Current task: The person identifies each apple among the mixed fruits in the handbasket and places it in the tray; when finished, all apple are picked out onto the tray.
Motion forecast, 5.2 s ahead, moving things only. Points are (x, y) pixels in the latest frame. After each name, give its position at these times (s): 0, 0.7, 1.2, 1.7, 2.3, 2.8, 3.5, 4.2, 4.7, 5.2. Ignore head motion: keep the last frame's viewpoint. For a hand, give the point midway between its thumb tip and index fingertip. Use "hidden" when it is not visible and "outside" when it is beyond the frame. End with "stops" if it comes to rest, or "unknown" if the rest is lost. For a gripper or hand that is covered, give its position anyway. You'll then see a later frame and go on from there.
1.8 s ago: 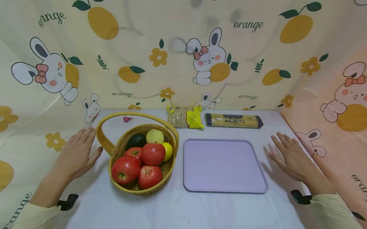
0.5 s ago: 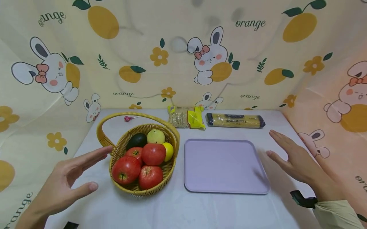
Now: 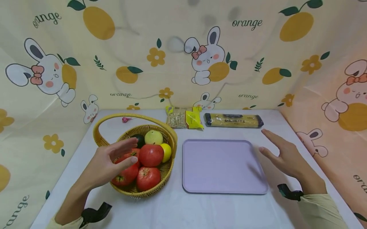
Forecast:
red apple: (151, 155) (151, 155) (152, 155) (152, 155) (153, 155) (152, 152) (182, 164) (222, 156) (240, 144) (242, 142)
left hand: (141, 148) (154, 148) (154, 149) (156, 151) (158, 151) (156, 151) (186, 161) (226, 154) (244, 144) (246, 141)
right hand: (263, 140) (256, 144) (253, 151) stops

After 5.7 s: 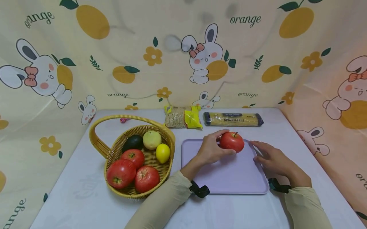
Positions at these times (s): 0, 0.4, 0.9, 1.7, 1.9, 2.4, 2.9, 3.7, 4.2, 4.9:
red apple: (232, 143) (232, 150) stops
left hand: (236, 141) (236, 147) (235, 149) (235, 148) (234, 148) (237, 146) (234, 154) (132, 171) (124, 174) (133, 175)

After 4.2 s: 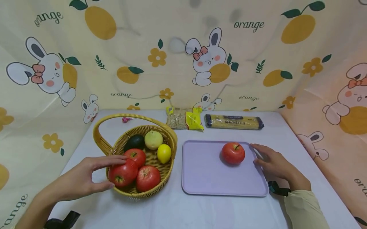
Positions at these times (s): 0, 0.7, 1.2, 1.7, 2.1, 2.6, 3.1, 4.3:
red apple: (123, 172) (127, 176) (130, 178) (129, 177) (128, 177) (133, 169) (156, 167) (204, 152)
left hand: (126, 173) (135, 174) (138, 176) (139, 176) (139, 175) (141, 168) (162, 165) (210, 150)

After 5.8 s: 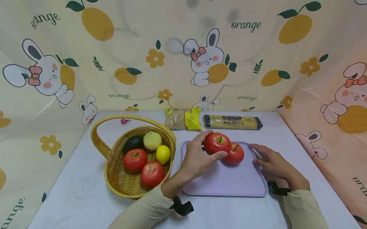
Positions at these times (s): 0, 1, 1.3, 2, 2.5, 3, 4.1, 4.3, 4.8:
red apple: (217, 144) (210, 147) (210, 148) stops
left hand: (223, 141) (215, 142) (214, 144) (214, 146) (213, 144) (226, 142) (175, 161) (156, 161) (138, 156)

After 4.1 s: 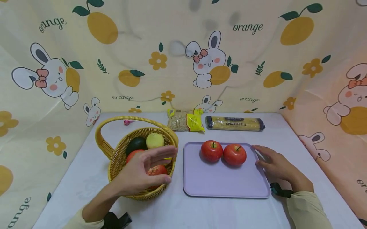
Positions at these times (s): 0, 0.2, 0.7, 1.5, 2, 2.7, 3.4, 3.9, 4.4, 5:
red apple: (134, 156) (134, 156) (134, 156) (139, 161) (139, 161) (139, 157) (175, 170) (205, 172) (222, 167) (238, 171)
left hand: (178, 162) (159, 161) (140, 157) (146, 159) (146, 160) (148, 156) (182, 170) (213, 172) (229, 166) (246, 170)

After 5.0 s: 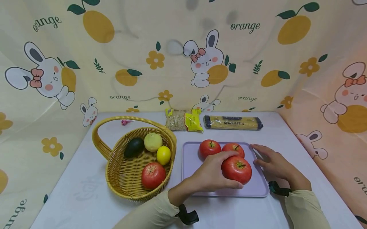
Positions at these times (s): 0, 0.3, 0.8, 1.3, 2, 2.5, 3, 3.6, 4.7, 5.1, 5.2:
red apple: (236, 170) (239, 173) (239, 175) stops
red apple with pale speckles: (154, 176) (154, 176) (154, 176) (154, 176) (154, 176) (154, 176) (154, 176) (154, 174) (151, 170) (150, 167) (149, 165)
left hand: (245, 169) (246, 171) (245, 174) (246, 178) (243, 175) (224, 176) (164, 172) (160, 172) (158, 169) (157, 164) (157, 161)

